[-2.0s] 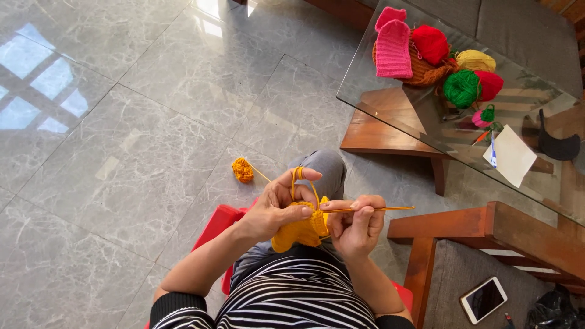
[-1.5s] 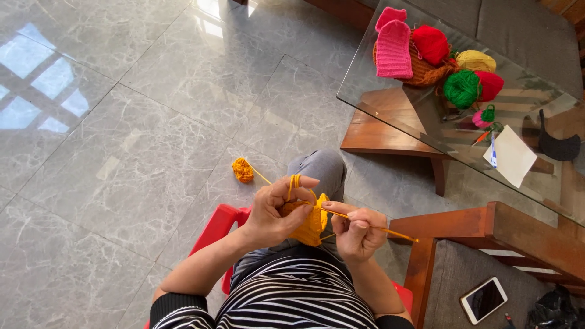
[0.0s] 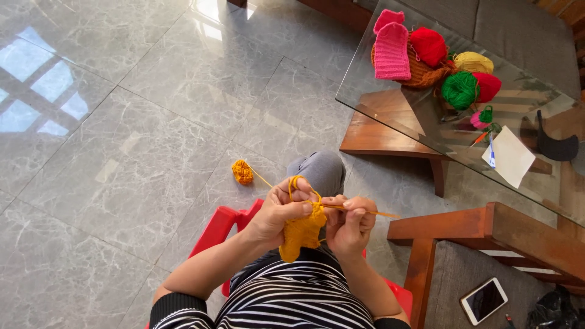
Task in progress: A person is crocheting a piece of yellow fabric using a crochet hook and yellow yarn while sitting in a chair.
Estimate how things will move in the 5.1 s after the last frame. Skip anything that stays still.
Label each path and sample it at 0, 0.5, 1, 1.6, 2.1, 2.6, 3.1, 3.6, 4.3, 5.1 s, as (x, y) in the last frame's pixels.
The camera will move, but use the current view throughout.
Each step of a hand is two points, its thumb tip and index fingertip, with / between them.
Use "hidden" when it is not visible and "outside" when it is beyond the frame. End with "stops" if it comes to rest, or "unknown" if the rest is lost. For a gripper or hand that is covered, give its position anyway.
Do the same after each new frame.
orange crochet hook: (355, 209) (349, 215) (337, 223) (357, 220) (358, 236) (364, 224) (370, 220) (350, 240) (354, 227) (362, 227)
left hand: (314, 207)/(309, 187) (324, 215)/(307, 161) (320, 217)/(297, 164) (317, 209)/(305, 156) (318, 205)/(305, 157) (317, 205)/(308, 157) (319, 207)/(318, 169) (320, 205)/(320, 177) (312, 199)/(316, 188) (315, 204)/(317, 194)
right hand: (364, 211)/(351, 210) (350, 213)/(338, 210) (322, 213)/(321, 208) (359, 220)/(347, 210) (356, 235)/(349, 222) (365, 225)/(355, 215) (371, 219)/(357, 214) (337, 242)/(338, 231) (354, 231)/(344, 218) (359, 227)/(348, 218)

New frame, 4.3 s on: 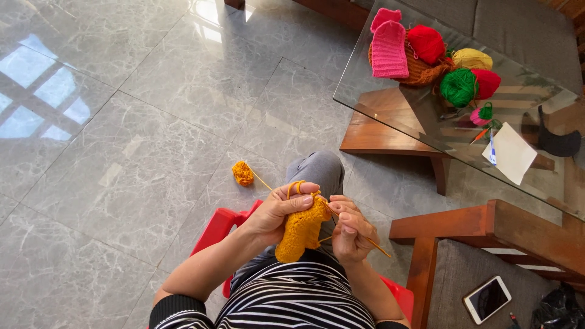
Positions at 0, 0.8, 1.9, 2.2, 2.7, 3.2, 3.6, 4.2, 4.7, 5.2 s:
orange crochet hook: (352, 227) (359, 227) (347, 241) (338, 241) (344, 227) (337, 233) (342, 230) (346, 238) (337, 243) (351, 242)
left hand: (310, 200)/(314, 189) (313, 204)/(315, 194) (320, 210)/(317, 192) (316, 208)/(314, 190) (320, 212)/(317, 176) (321, 213)/(309, 162) (317, 208)/(308, 166) (318, 205)/(315, 197) (310, 206)/(305, 212) (309, 203)/(308, 210)
right hand: (352, 231)/(342, 218) (357, 227)/(346, 218) (334, 239)/(330, 227) (325, 238)/(322, 227) (337, 228)/(329, 219) (327, 230)/(325, 223) (334, 228)/(329, 218) (339, 244)/(336, 230) (323, 244)/(323, 230) (346, 245)/(340, 231)

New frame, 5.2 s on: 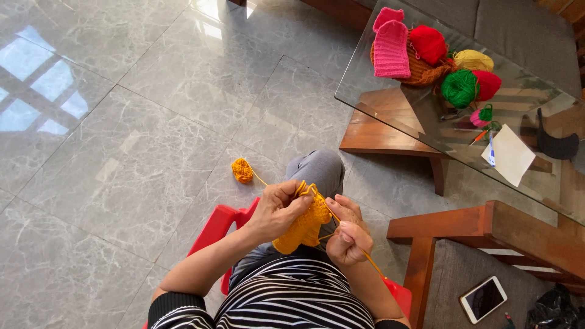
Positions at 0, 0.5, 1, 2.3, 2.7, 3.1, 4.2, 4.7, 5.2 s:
yellow crocheted fabric: (304, 226) (303, 225) (303, 226) (298, 231) (299, 232) (302, 232) (306, 225) (301, 222) (295, 216)
orange crochet hook: (352, 239) (356, 239) (355, 235) (356, 236) (352, 225) (346, 225) (360, 212) (352, 215) (339, 201)
left hand: (310, 200)/(310, 206) (309, 195)/(310, 201) (309, 196)/(311, 202) (322, 208)/(317, 201) (322, 211)/(320, 192) (324, 214)/(309, 155) (305, 185)/(293, 194) (313, 207)/(282, 146) (308, 200)/(280, 140)
right hand: (348, 242)/(342, 228) (351, 245)/(344, 232) (350, 240)/(344, 228) (353, 240)/(344, 228) (350, 226)/(341, 218) (343, 223)/(337, 216) (366, 213)/(356, 207) (349, 215)/(341, 209) (333, 202)/(322, 195)

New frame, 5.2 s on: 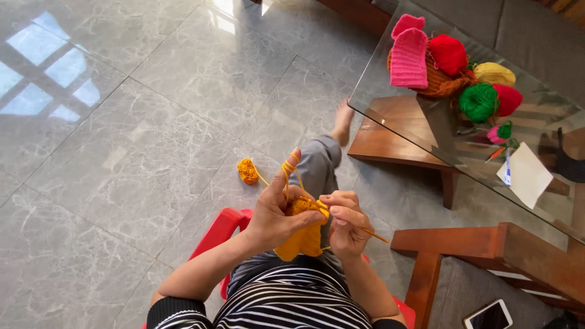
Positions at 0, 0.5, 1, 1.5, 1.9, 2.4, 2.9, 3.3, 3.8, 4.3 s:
yellow crocheted fabric: (302, 234) (318, 171) (315, 197) (321, 220) (323, 206) (325, 223) (328, 222) (337, 224) (335, 224) (328, 215)
orange crochet hook: (348, 221) (338, 181) (373, 182) (397, 224) (358, 225) (386, 239) (390, 223) (387, 220) (368, 226) (383, 233)
left hand: (316, 218)/(291, 153) (323, 181)/(305, 133) (339, 181)/(345, 143) (342, 209)/(355, 167) (342, 193)/(338, 157) (348, 207)/(354, 171) (352, 209)/(358, 179) (330, 187)/(335, 194) (357, 207)/(362, 183) (350, 199)/(350, 173)
right hand: (342, 222)/(331, 213) (327, 172)/(323, 168) (389, 183)/(375, 176) (399, 222)/(385, 216) (348, 212)/(352, 206) (379, 238)/(374, 223) (393, 223)/(382, 219) (391, 218)/(382, 215) (359, 209)/(361, 205) (382, 233)/(376, 220)

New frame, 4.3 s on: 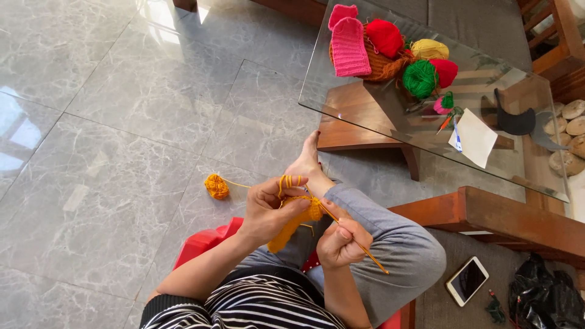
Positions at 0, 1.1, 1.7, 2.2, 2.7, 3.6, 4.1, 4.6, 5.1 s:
yellow crocheted fabric: (292, 226) (292, 233) (284, 231) (284, 231) (275, 232) (280, 232) (282, 232) (285, 239) (301, 241)
orange crochet hook: (348, 232) (340, 231) (346, 227) (347, 235) (348, 243) (352, 233) (352, 239) (354, 243) (344, 233)
left hand: (311, 205)/(306, 179) (316, 213)/(293, 154) (304, 219)/(283, 151) (307, 209)/(289, 153) (297, 209)/(306, 168) (305, 214)/(314, 176) (306, 212)/(301, 155) (310, 218)/(302, 157) (318, 220)/(303, 175)
right hand: (347, 233)/(340, 220) (329, 225)/(326, 218) (343, 225)/(336, 215) (342, 231)/(338, 226) (340, 238)/(333, 232) (345, 229)/(339, 224) (347, 233)/(342, 227) (346, 237)/(342, 231) (339, 230)/(335, 220)

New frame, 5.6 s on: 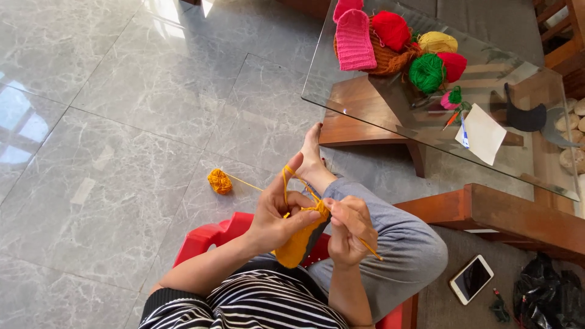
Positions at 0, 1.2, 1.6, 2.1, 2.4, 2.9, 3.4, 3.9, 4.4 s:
yellow crocheted fabric: (299, 239) (299, 237) (298, 234) (290, 234) (279, 235) (277, 234) (269, 238) stops
orange crochet hook: (345, 225) (351, 220) (343, 216) (353, 226) (357, 229) (357, 229) (354, 246) (347, 244) (353, 240)
left hand: (318, 215)/(297, 155) (318, 210)/(307, 160) (315, 206)/(303, 155) (311, 209)/(299, 155) (302, 211)/(311, 170) (307, 213)/(313, 175) (302, 224)/(315, 198) (301, 216)/(311, 191) (304, 217)/(308, 195)
right hand: (333, 217)/(329, 210) (345, 217)/(337, 208) (338, 213)/(334, 207) (352, 226)/(346, 215) (356, 231)/(347, 222) (356, 231)/(347, 221) (340, 248)/(334, 240) (331, 243)/(329, 235) (341, 239)/(334, 230)

